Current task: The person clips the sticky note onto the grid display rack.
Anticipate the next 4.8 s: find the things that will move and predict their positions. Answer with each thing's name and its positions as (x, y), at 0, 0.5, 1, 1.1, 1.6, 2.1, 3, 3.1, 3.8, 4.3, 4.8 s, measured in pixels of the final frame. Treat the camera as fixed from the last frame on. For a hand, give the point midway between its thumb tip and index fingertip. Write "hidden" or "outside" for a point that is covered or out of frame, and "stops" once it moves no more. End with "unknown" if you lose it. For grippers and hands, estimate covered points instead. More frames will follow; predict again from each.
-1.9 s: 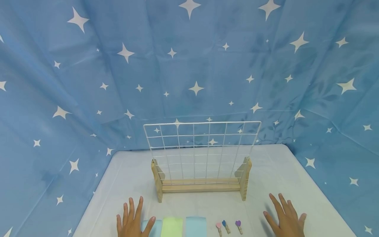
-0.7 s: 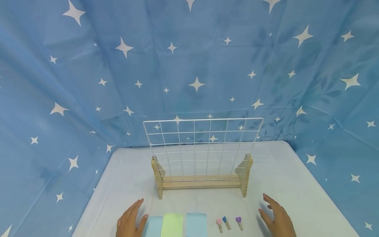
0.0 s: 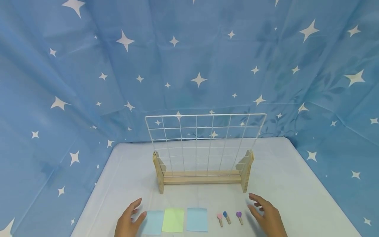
light blue sticky note: (153, 223) (153, 223) (153, 223) (153, 223) (153, 223) (153, 223) (151, 220) (151, 220) (148, 217) (150, 215) (153, 212)
pink heart clothespin: (220, 219) (220, 219) (220, 219) (220, 219) (220, 219) (220, 218) (218, 215) (218, 214) (222, 203) (223, 199) (223, 198)
left hand: (146, 207) (149, 209) (148, 210) (148, 210) (148, 212) (149, 214) (146, 215) (145, 215) (144, 210) (144, 209) (147, 205)
right hand: (252, 202) (243, 204) (233, 206) (231, 207) (221, 211) (220, 217) (223, 215) (223, 214) (224, 200) (225, 196) (225, 196)

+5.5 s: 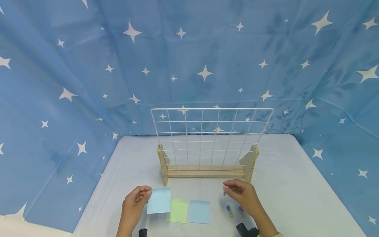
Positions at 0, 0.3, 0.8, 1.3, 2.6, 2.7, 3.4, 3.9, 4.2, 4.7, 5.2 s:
light blue sticky note: (159, 201) (159, 200) (161, 196) (163, 193) (169, 182) (169, 182) (171, 177) (172, 173) (172, 172) (174, 169) (174, 165)
pink heart clothespin: (225, 190) (225, 188) (224, 184) (221, 180) (215, 170) (215, 170) (212, 166) (210, 164) (209, 164) (207, 163) (207, 161)
left hand: (153, 191) (153, 190) (155, 186) (156, 182) (161, 173) (162, 172) (164, 167) (165, 164) (165, 162) (166, 160) (167, 156)
right hand: (227, 187) (226, 185) (225, 181) (223, 177) (216, 168) (216, 168) (214, 165) (212, 162) (211, 162) (209, 161) (210, 159)

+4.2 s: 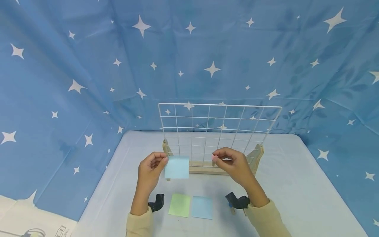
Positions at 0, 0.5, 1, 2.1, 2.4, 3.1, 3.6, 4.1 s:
light blue sticky note: (177, 167) (179, 165) (180, 161) (181, 152) (181, 150) (182, 146) (183, 143) (183, 140)
pink heart clothespin: (214, 161) (212, 160) (213, 157) (211, 149) (208, 147) (206, 144) (205, 142) (204, 140)
left hand: (170, 157) (171, 155) (172, 151) (173, 143) (174, 140) (174, 135) (175, 133) (176, 131)
right hand: (216, 159) (214, 157) (215, 155) (213, 147) (210, 145) (209, 141) (207, 140) (207, 137)

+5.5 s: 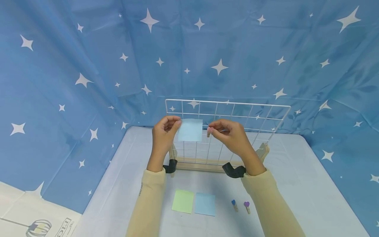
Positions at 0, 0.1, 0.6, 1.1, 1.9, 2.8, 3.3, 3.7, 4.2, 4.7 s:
light blue sticky note: (191, 130) (191, 130) (191, 128) (190, 127) (189, 126) (189, 124) stops
pink heart clothespin: (209, 132) (209, 132) (207, 129) (203, 125) (197, 120) (196, 115) (194, 112) stops
right hand: (212, 129) (211, 129) (209, 127) (206, 123) (202, 119) (201, 112) (198, 110) (197, 110) (194, 109) (193, 109)

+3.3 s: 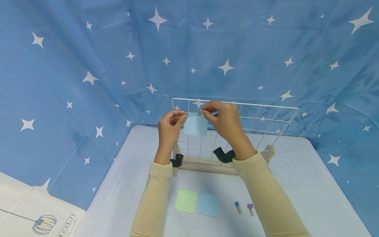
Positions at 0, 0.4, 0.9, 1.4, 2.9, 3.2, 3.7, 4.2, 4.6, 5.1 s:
left hand: (189, 114) (189, 114) (190, 114) (190, 114) (186, 118) (184, 122) (183, 128) (185, 133) (185, 141) (186, 148)
right hand: (205, 110) (203, 110) (200, 109) (200, 109) (208, 117) (211, 122) (215, 129) (219, 136) (222, 143) (227, 150)

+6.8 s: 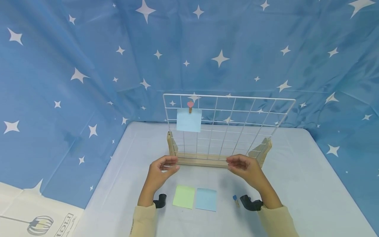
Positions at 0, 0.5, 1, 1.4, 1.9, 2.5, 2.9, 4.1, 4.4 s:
left hand: (181, 164) (179, 170) (180, 174) (180, 176) (181, 178) (182, 181) (182, 185) (177, 184) (175, 182)
right hand: (230, 165) (234, 171) (237, 176) (237, 182) (238, 188) (239, 192) (238, 195) (240, 198) (242, 194)

